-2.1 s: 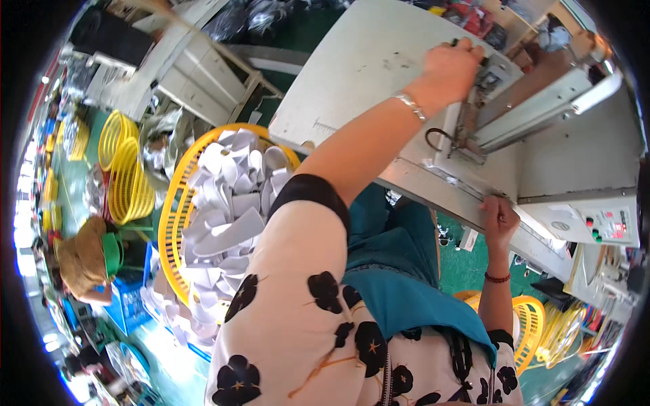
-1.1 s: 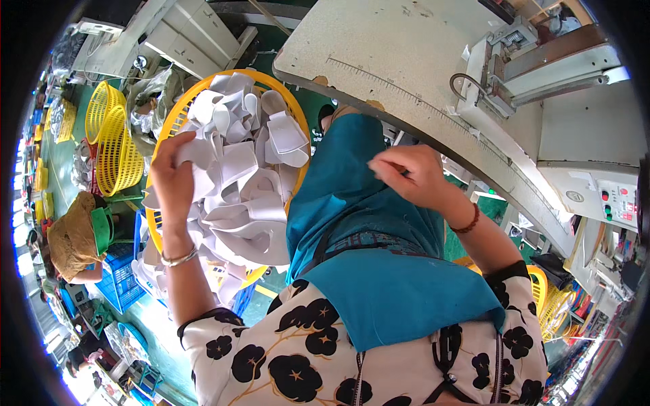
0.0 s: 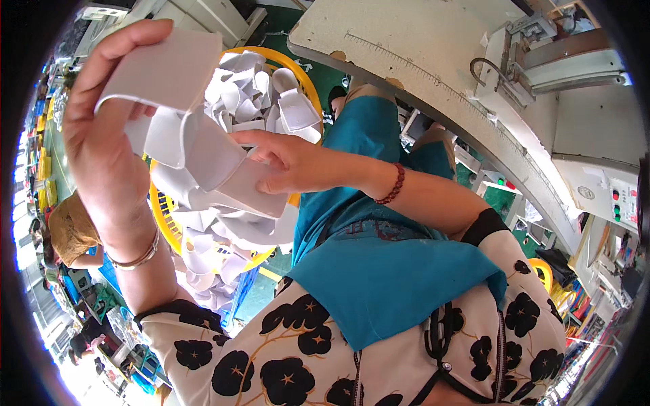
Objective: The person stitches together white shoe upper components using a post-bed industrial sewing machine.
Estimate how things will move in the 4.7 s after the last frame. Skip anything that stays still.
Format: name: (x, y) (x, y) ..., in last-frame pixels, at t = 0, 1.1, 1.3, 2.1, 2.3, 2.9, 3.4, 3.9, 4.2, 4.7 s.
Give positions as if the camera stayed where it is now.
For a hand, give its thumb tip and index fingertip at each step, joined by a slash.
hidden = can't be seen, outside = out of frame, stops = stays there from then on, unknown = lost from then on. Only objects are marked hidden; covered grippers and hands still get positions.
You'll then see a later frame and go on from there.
white shoe upper: (247, 186) (481, 70) (499, 134) (560, 206) (567, 223) hidden hidden hidden hidden hidden
white shoe upper: (162, 81) (374, 110) (366, 94) (348, 57) (358, 61) (600, 54) stops
left hand: (121, 88)/(149, 36) (445, 181)/(482, 123) (479, 151)/(496, 92) outside outside (601, 90)/(584, 115) unknown
right hand: (255, 185)/(231, 139) (505, 69)/(448, 46) (496, 132)/(478, 92) (548, 238)/(548, 210) (561, 272)/(564, 244) (616, 168)/(602, 137) unknown

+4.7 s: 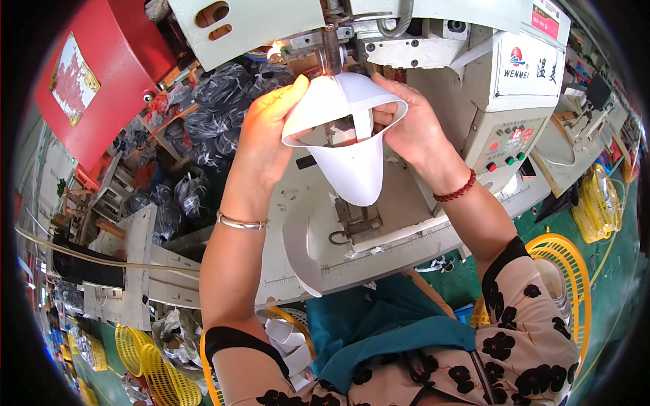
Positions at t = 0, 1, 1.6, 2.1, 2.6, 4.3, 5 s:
white shoe upper: (347, 132) (354, 165) (342, 161) (356, 176) (358, 182) (351, 130) (343, 104)
left hand: (298, 79)/(316, 88) (304, 109)/(311, 124) (330, 187)/(342, 187) (329, 173)/(327, 146) (331, 183)/(335, 165) (338, 128)/(324, 117) (300, 81)/(311, 79)
right hand: (378, 73)/(365, 78) (371, 106)/(357, 116) (375, 175)/(375, 142) (366, 179)/(368, 164) (371, 179)/(370, 165) (374, 100)/(384, 95) (369, 69)/(373, 71)

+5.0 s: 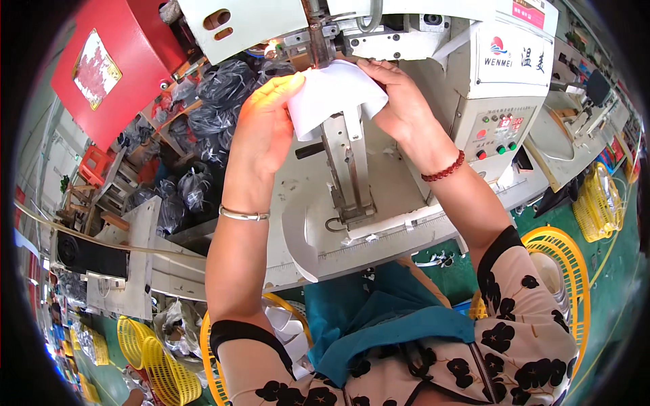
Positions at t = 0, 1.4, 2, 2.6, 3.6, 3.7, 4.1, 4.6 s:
white shoe upper: (335, 96) (303, 114) (336, 198) (351, 222) (360, 240) (360, 238) (361, 236) (369, 242)
left hand: (295, 76)/(305, 74) (280, 83)/(297, 75) (301, 214)/(297, 214) (324, 214)/(335, 189) (344, 235)/(341, 230) (345, 234)/(343, 230) (346, 233)/(350, 220) (343, 235)/(340, 230)
right hand: (359, 64)/(363, 66) (394, 122)/(394, 115) (346, 178)/(331, 174) (357, 209)/(343, 196) (366, 229)/(358, 223) (366, 228)/(358, 221) (369, 228)/(361, 222) (368, 236)/(362, 225)

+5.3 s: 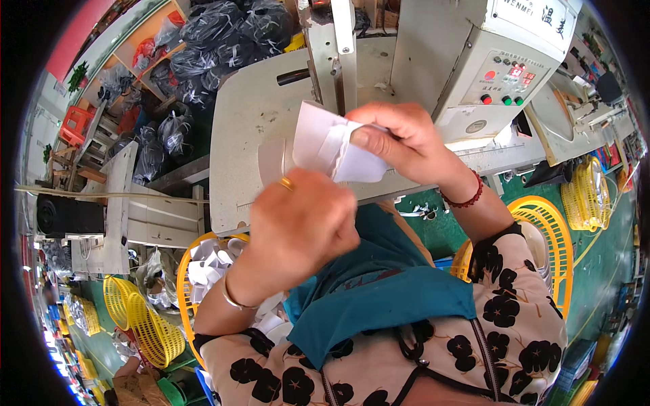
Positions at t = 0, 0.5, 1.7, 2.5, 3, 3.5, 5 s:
white shoe upper: (335, 145) (346, 177) (357, 143) outside (322, 6) (323, 20) (339, 84)
left hand: (336, 216)/(342, 205) (329, 161)/(323, 151) (321, 253)/(319, 247) outside/(300, 4) outside outside (299, 57)/(315, 68)
right hand: (358, 134)/(347, 127) (355, 159)/(345, 149) (358, 121)/(349, 114) outside outside outside (353, 44)/(336, 56)

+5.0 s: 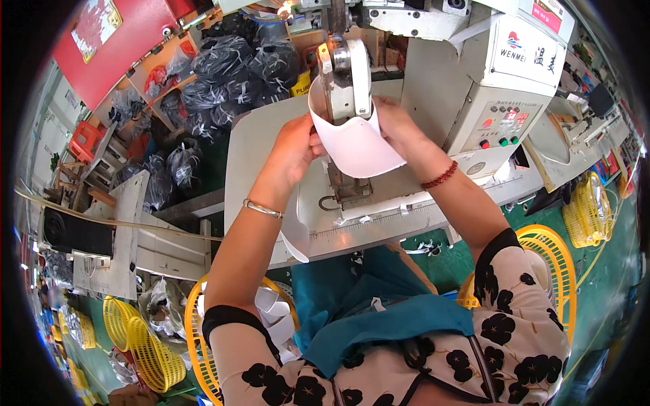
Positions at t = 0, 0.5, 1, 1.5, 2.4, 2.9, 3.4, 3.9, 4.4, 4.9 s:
white shoe upper: (355, 140) (352, 201) (349, 209) (349, 209) (349, 209) (349, 209) (349, 209) (349, 209) (349, 209) hidden
white shoe upper: (295, 231) (295, 231) (290, 220) (330, 231) (356, 74) (347, 83) (347, 87) (347, 110) (352, 140) (347, 200)
left hand: (315, 108)/(329, 119) (315, 174)/(313, 172) (290, 231)/(285, 237) (298, 266)/(304, 241) (296, 57)/(310, 57) (296, 48)/(310, 55) (295, 47)/(311, 55) (292, 51)/(296, 67) (300, 79)/(317, 83) (325, 144)/(330, 145)
right hand: (365, 96)/(349, 106) (366, 152)/(372, 153) (377, 161)/(376, 153) (358, 214)/(340, 233) (380, 42)/(368, 47) (377, 44)/(359, 47) (378, 43)/(358, 47) (374, 51)/(365, 55) (372, 77)/(358, 87) (376, 147)/(372, 145)

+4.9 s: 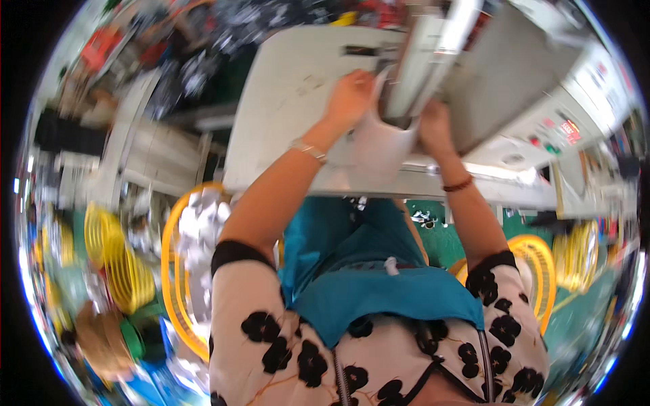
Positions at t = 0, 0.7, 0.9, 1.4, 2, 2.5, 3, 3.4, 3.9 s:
white shoe upper: hidden (237, 267) (246, 271) (259, 261) (404, 154) (453, 27) (440, 26) (435, 29) (433, 31)
left hand: (373, 78)/(375, 82) (275, 269)/(266, 258) (287, 273)/(280, 261) (253, 257)/(251, 260) (383, 127)/(403, 137) outside outside outside outside
right hand: (422, 100)/(417, 98) (408, 184)/(406, 179) (379, 202)/(374, 201) (368, 214)/(363, 211) (419, 152)/(419, 154) (498, 16)/(487, 20) (489, 8)/(475, 6) (482, 10)/(468, 8) (478, 10)/(467, 9)

